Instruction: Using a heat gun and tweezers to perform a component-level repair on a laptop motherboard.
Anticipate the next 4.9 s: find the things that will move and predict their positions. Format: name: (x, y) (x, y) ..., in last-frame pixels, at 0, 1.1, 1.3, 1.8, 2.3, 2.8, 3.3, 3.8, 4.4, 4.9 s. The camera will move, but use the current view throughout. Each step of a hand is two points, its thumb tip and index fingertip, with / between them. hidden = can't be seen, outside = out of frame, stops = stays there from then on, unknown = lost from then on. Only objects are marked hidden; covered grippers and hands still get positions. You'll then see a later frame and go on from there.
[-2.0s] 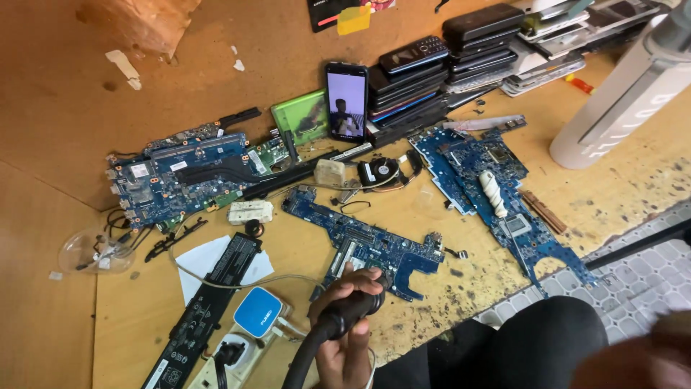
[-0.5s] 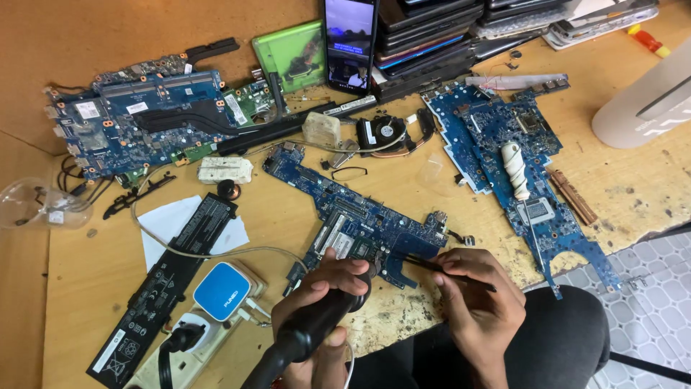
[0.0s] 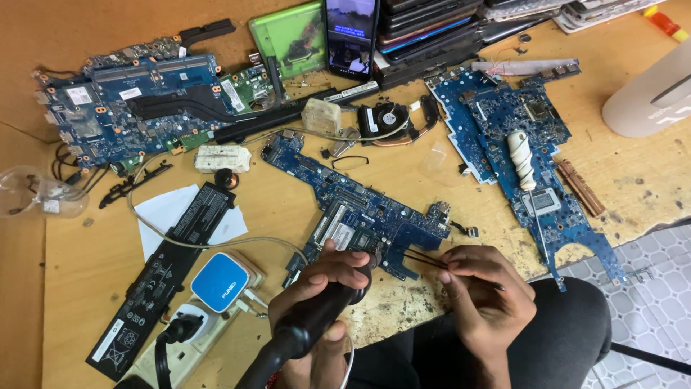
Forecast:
black heat gun: (321, 309) (320, 296) (320, 293) (323, 291) (324, 290) (325, 289) (323, 287) stops
black tweezers: (450, 269) (451, 245) (446, 241) (447, 239) stops
left hand: (331, 328)/(318, 280) (334, 312)/(319, 271) (334, 311)/(319, 270) (339, 307)/(326, 268) (341, 309)/(328, 268) (344, 304)/(331, 267) stops
right hand: (439, 267)/(450, 272) (441, 245)/(456, 251) (437, 242)/(453, 248) (436, 240)/(452, 246) stops

